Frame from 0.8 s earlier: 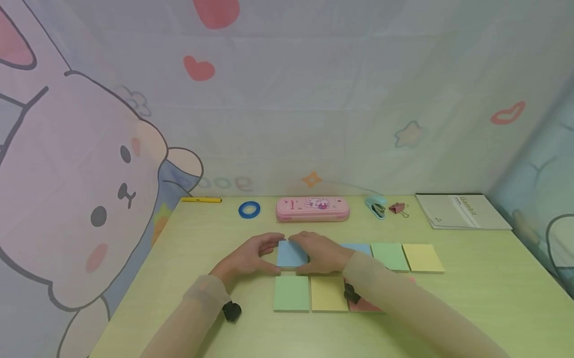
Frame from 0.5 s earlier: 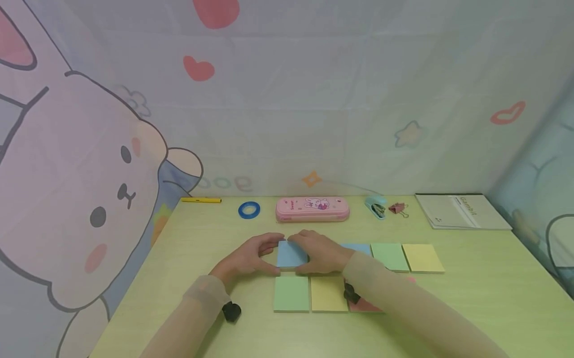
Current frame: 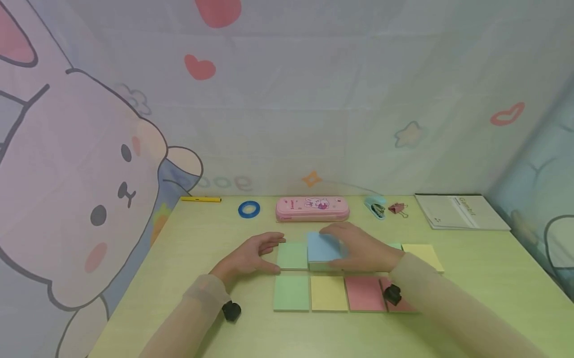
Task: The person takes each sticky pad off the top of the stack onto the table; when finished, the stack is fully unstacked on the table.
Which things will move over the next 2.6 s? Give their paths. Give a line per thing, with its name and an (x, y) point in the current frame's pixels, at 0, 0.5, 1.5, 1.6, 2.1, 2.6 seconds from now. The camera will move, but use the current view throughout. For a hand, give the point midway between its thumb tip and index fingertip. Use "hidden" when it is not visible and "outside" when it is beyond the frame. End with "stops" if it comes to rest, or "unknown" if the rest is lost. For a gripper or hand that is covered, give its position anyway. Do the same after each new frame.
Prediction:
blue sticky note pad: (325, 247) (410, 268) (447, 293) (447, 294) (442, 293) (439, 293)
right hand: (320, 244) (400, 265) (439, 295) (438, 294) (433, 293) (432, 294)

